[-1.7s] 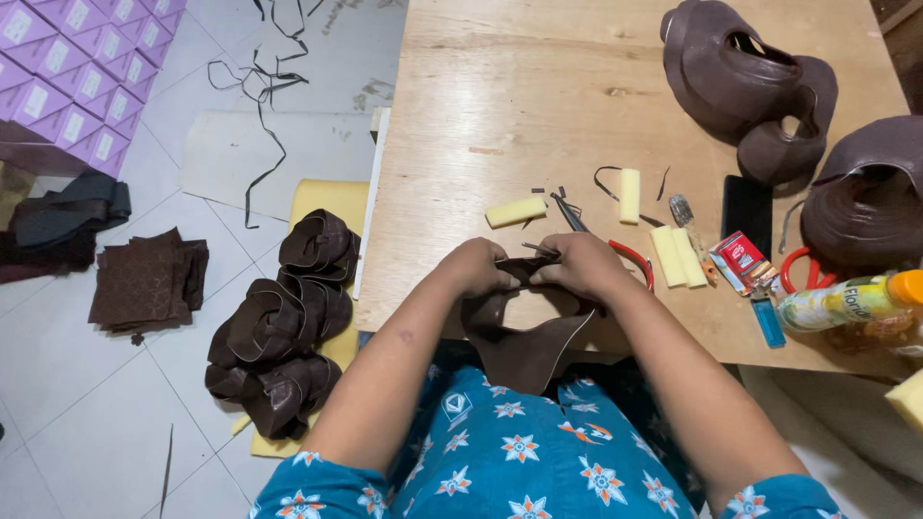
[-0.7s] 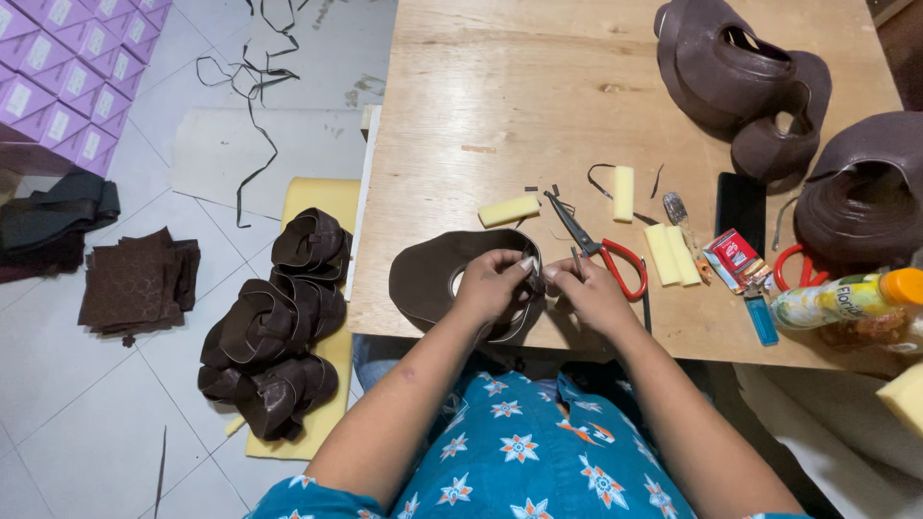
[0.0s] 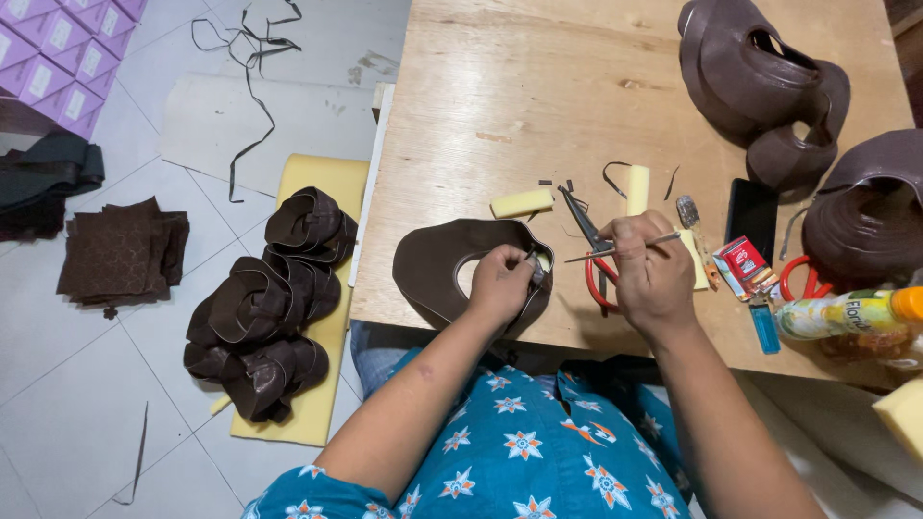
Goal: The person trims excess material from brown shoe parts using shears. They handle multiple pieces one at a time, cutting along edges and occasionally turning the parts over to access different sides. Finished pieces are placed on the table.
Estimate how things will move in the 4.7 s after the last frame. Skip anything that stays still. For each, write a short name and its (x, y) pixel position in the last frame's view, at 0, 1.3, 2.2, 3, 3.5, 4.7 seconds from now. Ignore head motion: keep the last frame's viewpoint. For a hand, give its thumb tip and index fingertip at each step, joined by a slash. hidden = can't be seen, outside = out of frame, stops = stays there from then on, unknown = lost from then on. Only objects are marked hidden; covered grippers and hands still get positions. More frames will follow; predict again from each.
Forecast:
brown leather shoe upper: (454, 271) (436, 253) (442, 247) (447, 245) (446, 246) (524, 233)
thin metal pick tool: (623, 248) (582, 269) (586, 271) (597, 264) (586, 272) (618, 292)
left hand: (534, 261)/(531, 267) (509, 258)/(506, 256) (520, 256)/(514, 254) (527, 257)/(519, 255) (528, 258)/(521, 256) (579, 270)/(574, 241)
right hand: (621, 230)/(609, 240) (567, 261)/(567, 268) (573, 267)/(571, 266) (582, 259)/(582, 262) (573, 267)/(572, 266) (600, 258)/(581, 257)

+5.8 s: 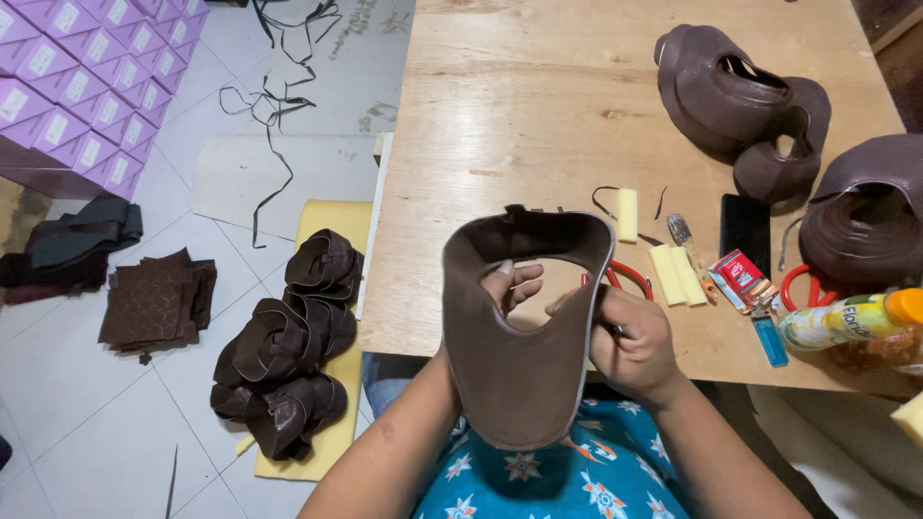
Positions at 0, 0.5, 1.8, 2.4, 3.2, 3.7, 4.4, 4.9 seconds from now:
brown leather shoe upper: (519, 334) (514, 391) (495, 350) (495, 358) (473, 378) (461, 366) (457, 360) (454, 361)
thin metal pick tool: (611, 329) hidden (545, 328) (550, 318) (537, 334) (579, 324) (560, 342) (558, 338)
left hand: (509, 260)/(526, 254) (546, 331)/(543, 297) (514, 322)/(512, 303) (506, 301)/(512, 306) (503, 319)/(518, 336) (494, 304)/(519, 312) stops
right hand: (585, 327)/(577, 316) (551, 334)/(549, 282) (544, 334)/(543, 320) (540, 320)/(553, 318) (531, 344)/(533, 332) (572, 322)/(568, 325) (545, 340)/(547, 336) (541, 337)/(541, 332)

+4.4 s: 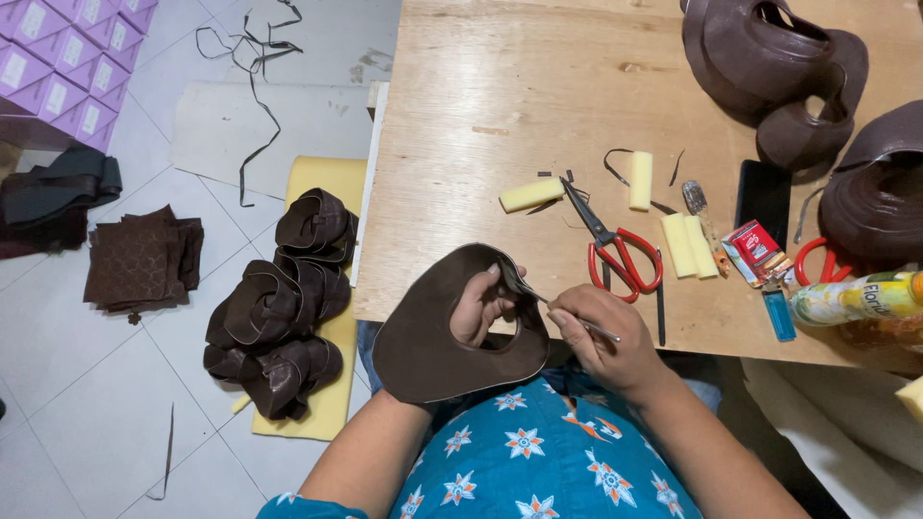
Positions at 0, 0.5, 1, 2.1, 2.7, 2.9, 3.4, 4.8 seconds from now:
brown leather shoe upper: (459, 332) (455, 332) (458, 335) (489, 351) (510, 336) (505, 335) (515, 349) (495, 333)
thin metal pick tool: (574, 317) (571, 313) (582, 301) (593, 272) (553, 285) (567, 272) (556, 278) (572, 280)
left hand: (495, 268)/(521, 275) (498, 270)/(523, 279) (507, 275)/(523, 293) (533, 280)/(535, 286) (529, 271)/(529, 290) (527, 277)/(527, 296) (528, 277)/(531, 291) (538, 278)/(533, 286)
right hand: (557, 315)/(560, 311) (553, 311)/(553, 306) (563, 300)/(554, 299) (588, 263)/(577, 277) (540, 302)/(554, 284) (548, 284)/(557, 279) (535, 304)/(550, 280) (550, 297)/(554, 282)

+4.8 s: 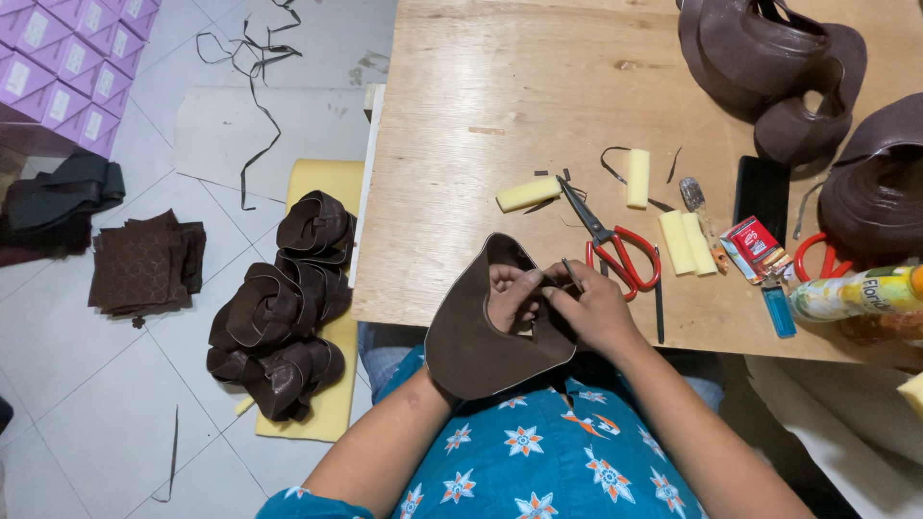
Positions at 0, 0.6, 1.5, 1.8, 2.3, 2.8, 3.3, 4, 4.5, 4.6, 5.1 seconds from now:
brown leather shoe upper: (493, 329) (482, 264) (478, 311) (478, 305) (479, 307) (505, 312) (517, 322) stops
thin metal pick tool: (571, 275) (609, 256) (584, 249) (573, 247) (569, 242) (539, 218) (539, 238) (548, 250) (585, 245) (578, 250) (579, 262)
left hand: (536, 273)/(532, 281) (437, 238)/(439, 231) (537, 267)/(532, 278) (534, 270)/(532, 279) (539, 267)/(534, 279) (504, 254)/(502, 218) (493, 253)/(494, 233) (504, 260)/(514, 242) stops
right hand: (549, 292)/(553, 278) (579, 256)/(576, 258) (563, 256)/(563, 260) (548, 264)/(555, 258) (553, 254)/(556, 243) (532, 232)/(532, 216) (538, 257)/(531, 241) (553, 258)/(543, 246) (569, 244)/(568, 248) (567, 250)/(569, 252) (566, 264)/(565, 263)

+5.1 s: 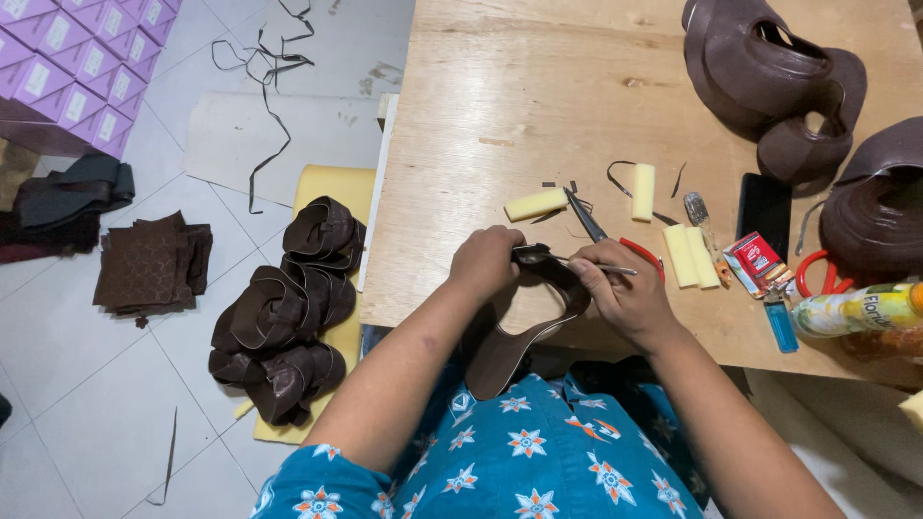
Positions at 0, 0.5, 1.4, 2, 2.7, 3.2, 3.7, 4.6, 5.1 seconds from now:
brown leather shoe upper: (519, 324) (518, 325) (525, 302) (538, 333) (549, 363) (548, 364) (547, 359) stops
thin metal pick tool: (591, 265) (584, 267) (601, 239) (568, 214) (553, 291) (556, 297) (560, 282) (560, 278) (555, 273)
left hand: (510, 265)/(519, 249) (520, 267)/(530, 245) (515, 250)/(526, 238) (520, 286)/(513, 268) (521, 294)/(546, 276) (525, 299)/(538, 294) (529, 281)/(533, 282) (533, 286)/(529, 279) (520, 281)/(526, 264)
right hand: (578, 267)/(577, 266) (563, 270)/(562, 266) (590, 231)/(583, 235) (564, 253)/(558, 231) (568, 303)/(557, 289) (566, 309)/(555, 290) (561, 294)/(564, 265) (562, 291)/(559, 281) (545, 290)/(557, 283)

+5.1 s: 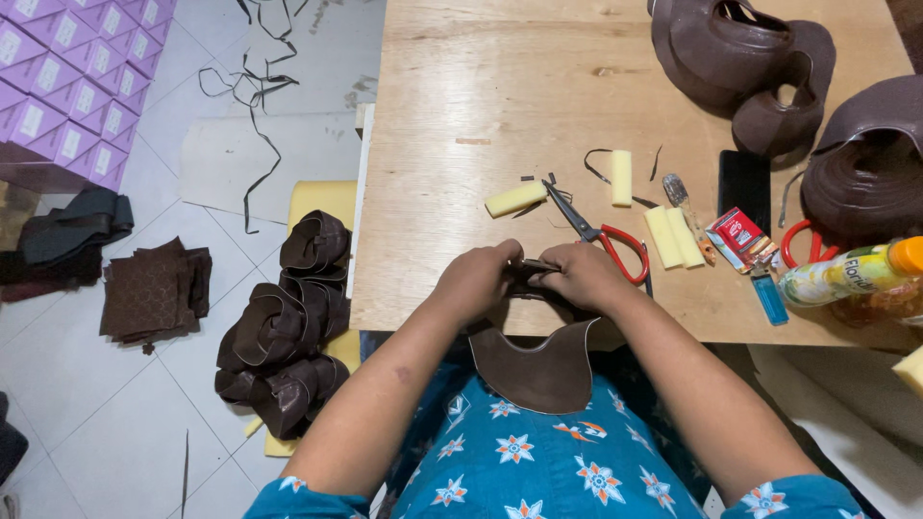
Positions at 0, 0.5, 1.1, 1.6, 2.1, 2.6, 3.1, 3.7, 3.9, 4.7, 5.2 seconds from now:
brown leather shoe upper: (534, 353) (534, 351) (540, 172) (568, 196) (556, 209) (563, 241) (536, 204) (466, 201) (483, 217) (467, 144) (438, 123)
thin metal pick tool: (542, 265) (533, 261) (625, 216) hidden hidden hidden hidden (527, 263) (518, 260) (544, 289) hidden
red-handled shears: (594, 235) (594, 235) (594, 235) (594, 235) (594, 235) (594, 235) (594, 235) (594, 235) (594, 235) (569, 237) (495, 282)
left hand: (507, 275)/(511, 258) (505, 269)/(503, 248) (463, 240)/(445, 213) (500, 236)/(505, 222) (501, 244)/(503, 241) (505, 255)/(497, 234) (500, 255)/(496, 238) (458, 229)/(447, 213) (462, 226)/(448, 212) (455, 195)/(444, 187) (434, 181)/(423, 172)
right hand: (533, 283)/(545, 275) (532, 276)/(534, 264) (585, 204)/(588, 204) (551, 224)/(555, 227) (535, 246)/(540, 231) (561, 242)/(558, 240) (534, 240)/(536, 233) (530, 275)/(523, 257) (513, 276)/(517, 258) (590, 268)/(607, 240) (559, 319)/(550, 300)

